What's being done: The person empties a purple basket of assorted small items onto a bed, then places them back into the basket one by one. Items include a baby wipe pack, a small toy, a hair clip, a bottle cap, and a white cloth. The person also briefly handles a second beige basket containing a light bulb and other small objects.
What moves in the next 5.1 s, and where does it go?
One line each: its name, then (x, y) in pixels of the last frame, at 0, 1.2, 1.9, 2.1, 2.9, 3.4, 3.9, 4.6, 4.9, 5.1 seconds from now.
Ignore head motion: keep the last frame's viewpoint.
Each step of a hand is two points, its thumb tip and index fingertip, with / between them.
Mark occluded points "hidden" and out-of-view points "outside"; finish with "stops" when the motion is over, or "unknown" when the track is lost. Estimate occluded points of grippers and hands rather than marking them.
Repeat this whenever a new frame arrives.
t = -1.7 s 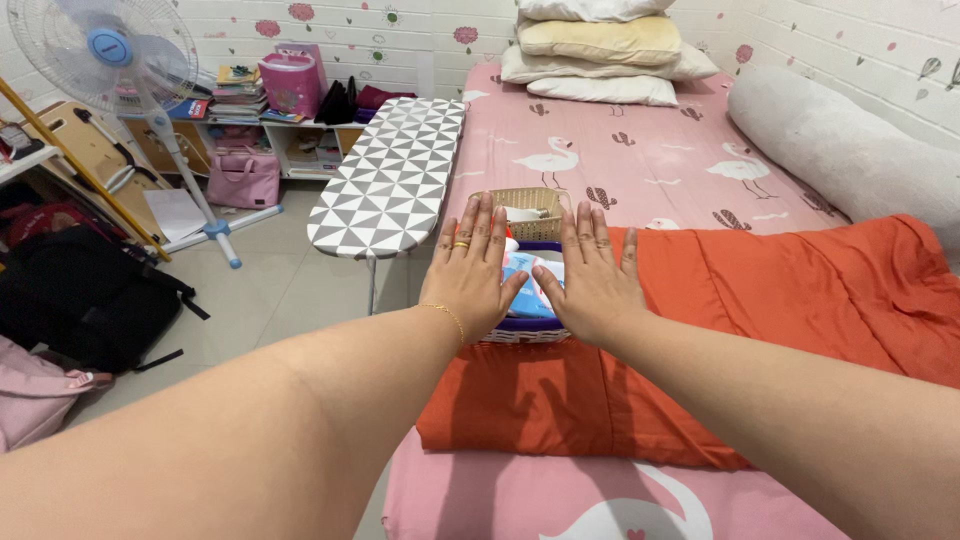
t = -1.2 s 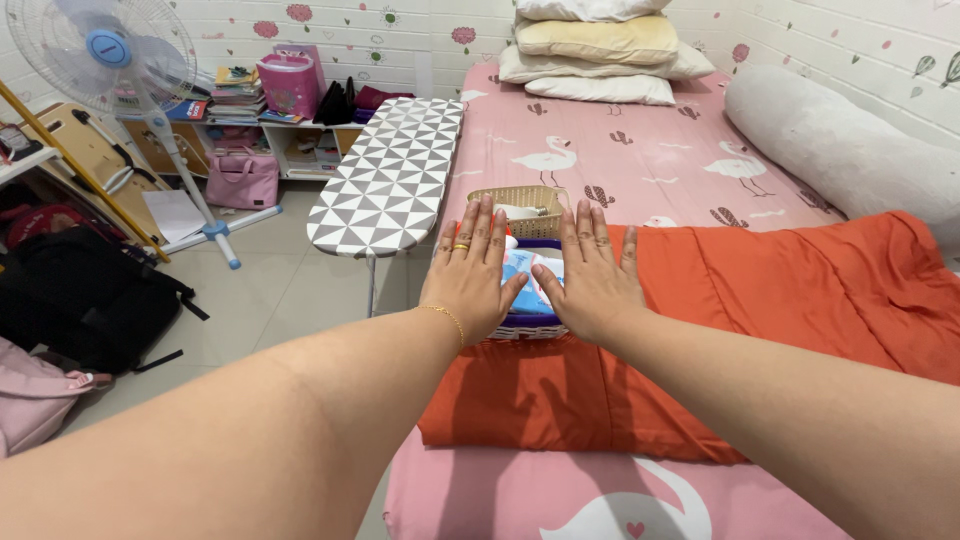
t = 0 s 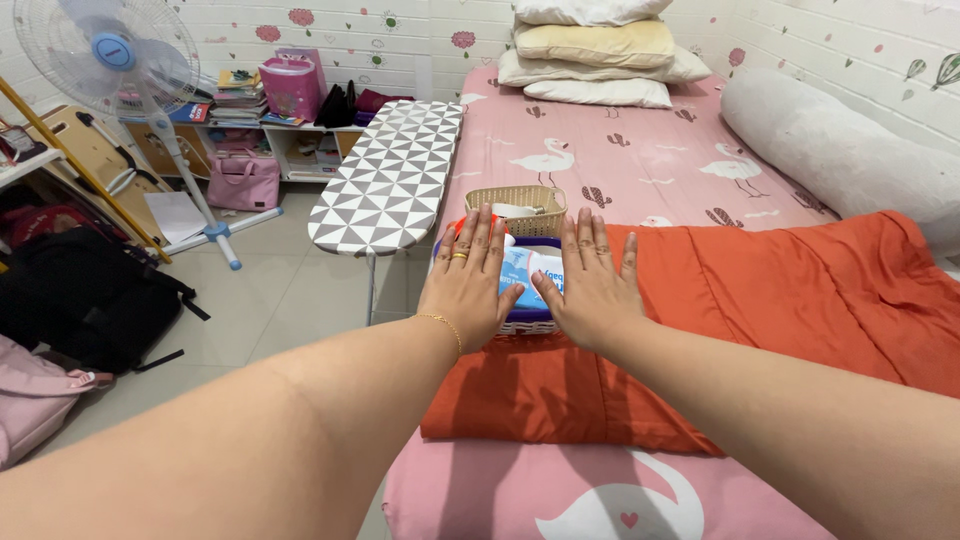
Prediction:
blue and pink baby wipe pack: (531, 276) (531, 276) (531, 276) (531, 276) (452, 211) (453, 211) (459, 233) (463, 233) stops
left hand: (520, 283)/(496, 219) (495, 308)/(477, 243) (463, 271)/(456, 225) (457, 268)/(449, 222) (456, 232)/(453, 239) (462, 244)/(461, 247) (462, 240)/(459, 252) (470, 265)/(466, 251) stops

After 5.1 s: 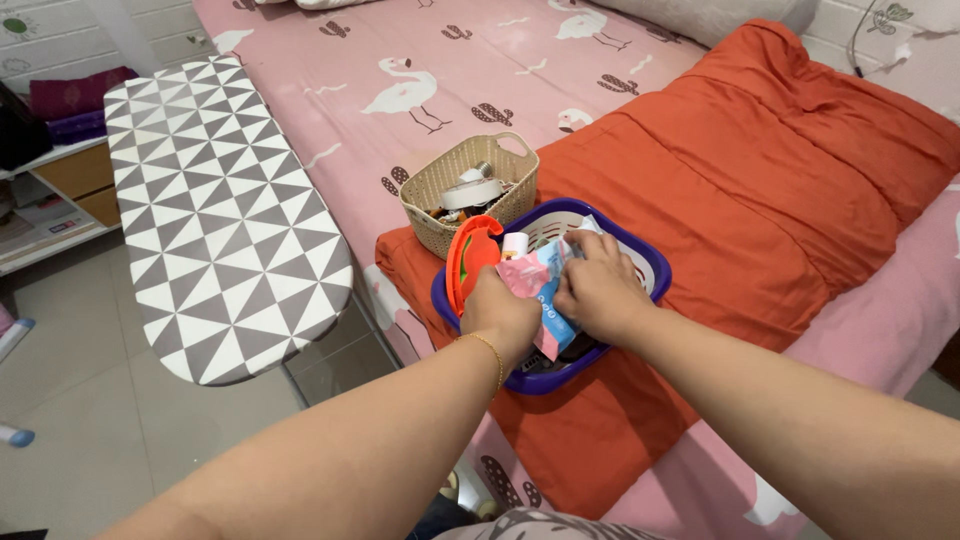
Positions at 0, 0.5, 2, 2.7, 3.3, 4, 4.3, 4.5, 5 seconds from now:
blue and pink baby wipe pack: (547, 280) (552, 277) (558, 276) (734, 250) (664, 243) stops
white wet wipe: hidden hidden (616, 360) (792, 338) (631, 307) (689, 302) (703, 292) (688, 301) (629, 311)
orange and green water game toy: (471, 258) (471, 258) (471, 258) (471, 258) (499, 248) (689, 216) (687, 199) (645, 171) (645, 171)
white handheld mini fan: (514, 245) (514, 245) (514, 245) (514, 245) (514, 245) (507, 280) (515, 277) (517, 251) (548, 215)
left hand: (530, 304)/(503, 282) (554, 295)/(495, 276) (524, 256)/(539, 248) (461, 289)/(433, 259) (493, 283)/(480, 272) (515, 300)/(508, 297) (530, 294)/(523, 297) (532, 259)/(533, 265) (535, 193)/(544, 221)
right hand: (565, 290)/(572, 283) (565, 295)/(572, 288) (572, 287)/(583, 284) (721, 267)/(710, 257) (583, 237)/(591, 266) (729, 240)/(721, 241) (737, 239)/(720, 244) (717, 226)/(706, 243) (571, 265)/(571, 256)

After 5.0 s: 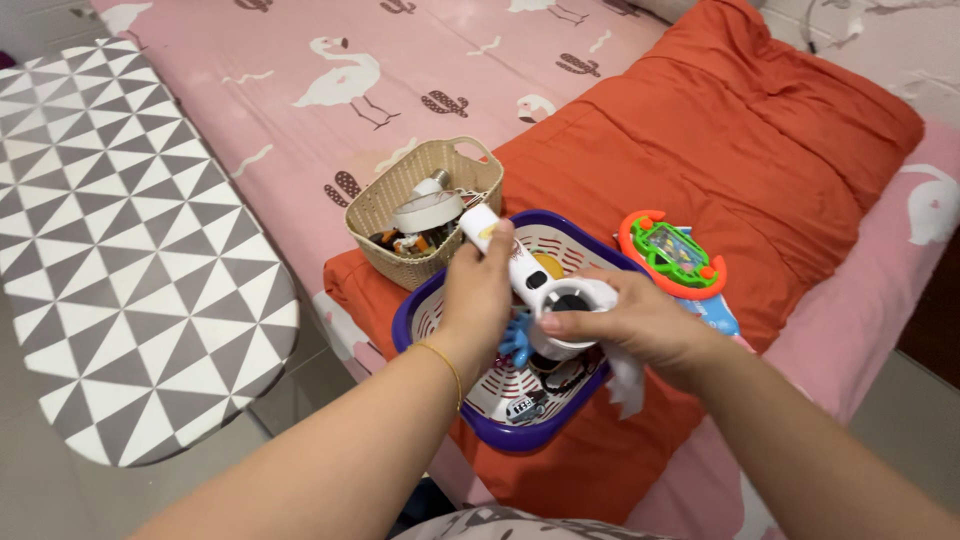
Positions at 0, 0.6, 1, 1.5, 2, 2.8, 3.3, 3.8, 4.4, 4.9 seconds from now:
white wet wipe: (622, 372) (685, 221) (565, 285) (587, 251) (560, 241) (576, 258) (631, 226) (559, 230) (600, 241) (619, 245)
white handheld mini fan: (528, 276) (572, 260) (546, 263) (537, 286) (531, 319) (531, 319) (548, 304) (542, 281) (563, 273) (586, 230)
left hand: (506, 225)/(516, 250) (511, 243)/(519, 251) (528, 252)/(536, 257) (510, 287)/(505, 288) (564, 206)/(581, 228) (561, 199)/(555, 208) (529, 333)/(509, 306) (533, 314)/(508, 293) (540, 316)/(517, 296) (564, 272)/(542, 264)
right hand: (555, 323)/(551, 300) (689, 174)/(677, 134) (581, 261)/(565, 236) (620, 220)/(623, 206) (613, 200)/(607, 181) (623, 221)/(579, 222) (630, 251)/(627, 259) (589, 247)/(576, 223) (607, 223)/(584, 236) (639, 213)/(597, 209)

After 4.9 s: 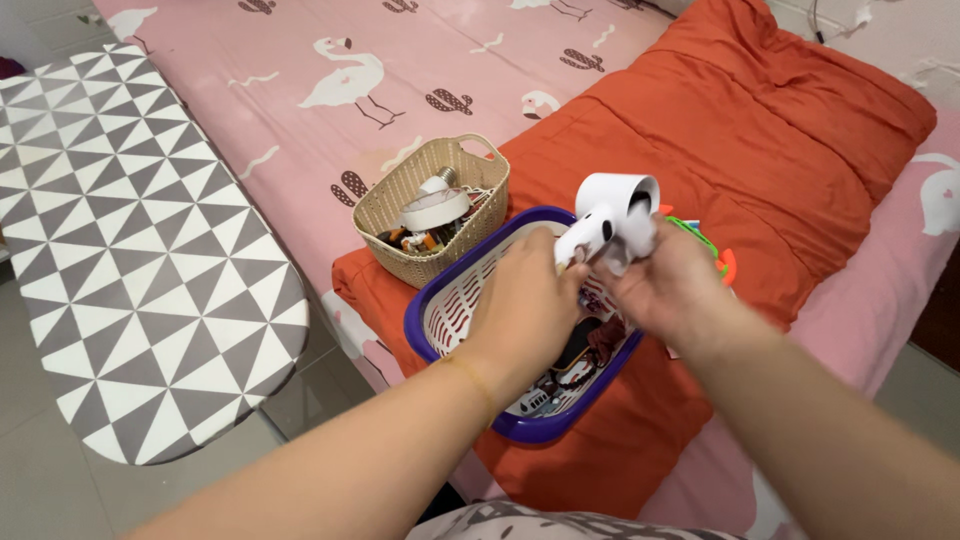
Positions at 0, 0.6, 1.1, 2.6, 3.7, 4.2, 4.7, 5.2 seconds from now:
white wet wipe: (633, 240) (694, 220) (682, 241) (569, 223) (723, 251) (674, 228) (587, 230) (676, 324)
white handheld mini fan: (602, 225) (679, 213) (605, 228) stops
small green bottle: hidden (510, 287) (502, 282) (555, 254) (696, 261) (664, 252) (674, 241) (674, 241)
blue hand-shaped toy: (529, 337) (529, 337) (529, 337) (529, 337) (529, 337) (547, 313) (598, 282) (677, 289)
left hand: (579, 267)/(556, 260) (564, 328)/(566, 307) (522, 290)/(470, 288) (577, 277)/(519, 199) (489, 313)/(491, 293) (552, 344)/(515, 310) (584, 329)/(586, 261) (573, 317)/(555, 290)
right hand: (653, 208)/(611, 204) (679, 207)/(674, 216) (686, 233)/(673, 237) (583, 243)/(563, 258) (718, 238)/(697, 237) (693, 251)/(682, 243) (600, 250)/(581, 253) (705, 265)/(695, 270)

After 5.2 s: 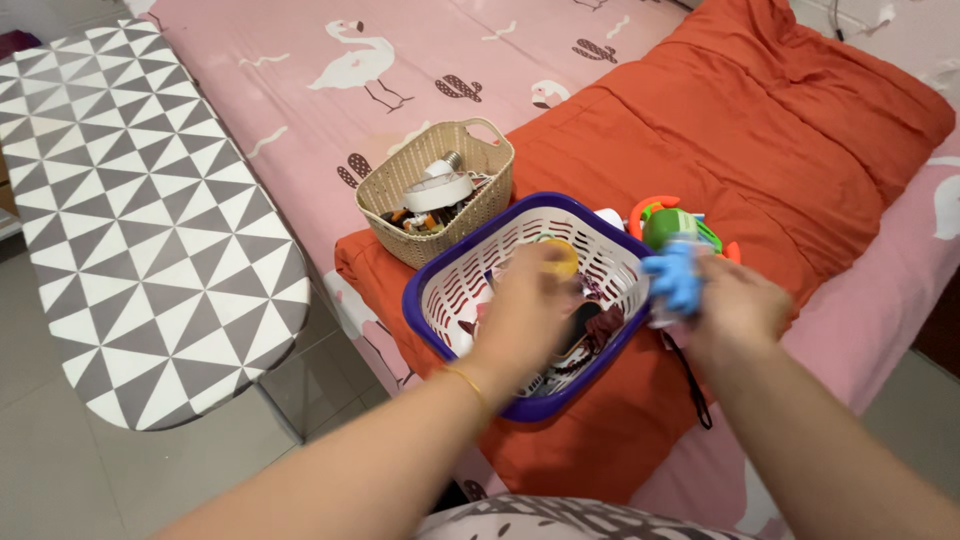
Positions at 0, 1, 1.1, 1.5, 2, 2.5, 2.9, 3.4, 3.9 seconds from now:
white wet wipe: (672, 312) (557, 263) (591, 271) (714, 302) (651, 326) (734, 238) (652, 255) (549, 277) (557, 300)
light pink tube: hidden (543, 301) (557, 278) (715, 227) (696, 219) stops
slim hot pink stick: (547, 321) (547, 321) (547, 321) (536, 299) (639, 233) (693, 236) (669, 241) stops
round yellow jar: (558, 260) (558, 260) (558, 260) (558, 260) (558, 260) (558, 260) (541, 248) (559, 269) (567, 271)
left hand: (568, 299)/(552, 272) (512, 319)/(513, 303) (526, 295)/(525, 255) (510, 315)/(503, 290) (623, 278)/(618, 273) (514, 304)/(523, 259) (509, 278)/(507, 273) (522, 239)/(518, 239) (524, 252)/(520, 250)
right hand: (704, 255)/(693, 259) (571, 304)/(556, 279) (583, 293)/(578, 274) (702, 259)/(712, 256) (630, 254)/(620, 265) (716, 232)/(738, 226) (535, 266)/(543, 228) (569, 289)/(564, 250) (578, 290)/(565, 257)

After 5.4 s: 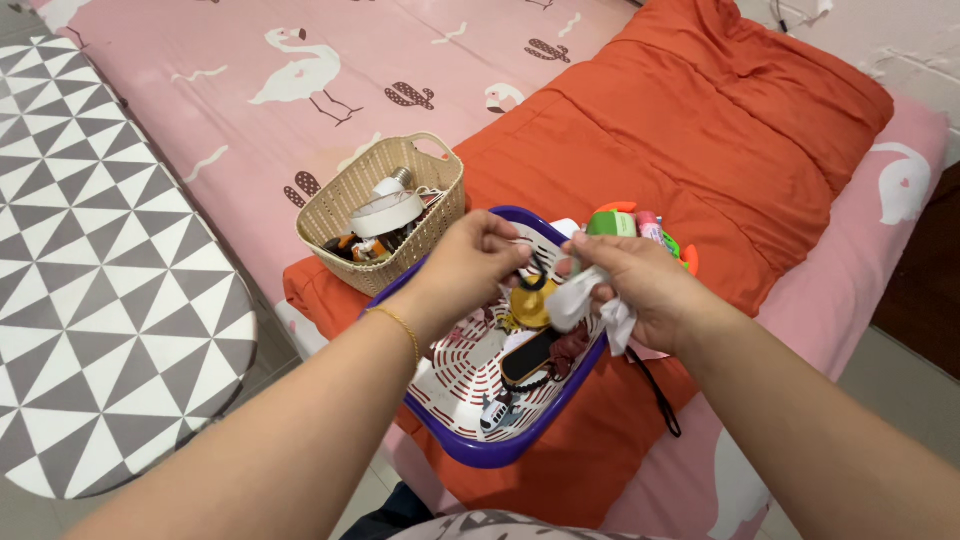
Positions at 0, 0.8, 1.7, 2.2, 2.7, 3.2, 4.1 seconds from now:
white wet wipe: (591, 305) (678, 264) (593, 211) (610, 199) (628, 187) hidden hidden
round yellow jar: (531, 305) (531, 305) (557, 167) (567, 195) stops
bunch of black and pale hair ties: (531, 270) (629, 207) hidden hidden hidden (623, 203) (623, 203)
black mini skateboard: (531, 354) (531, 354) (531, 354) (542, 325) (582, 158) (607, 184) (607, 184)
black beaded hair tie: (528, 376) (528, 376) (528, 376) (528, 376) (528, 376) (528, 376) (511, 288)
left hand: (529, 250)/(517, 241) (479, 307)/(477, 314) (457, 334)/(457, 313) (534, 358)/(505, 338) (491, 272)/(471, 276) (510, 408)/(487, 397) (474, 331)/(471, 301)
right hand: (582, 238)/(570, 254) (653, 226)/(653, 202) (565, 163)/(565, 160) (568, 173)/(585, 140) (598, 188)/(600, 177) (547, 316)/(550, 304) (522, 296)/(535, 283)

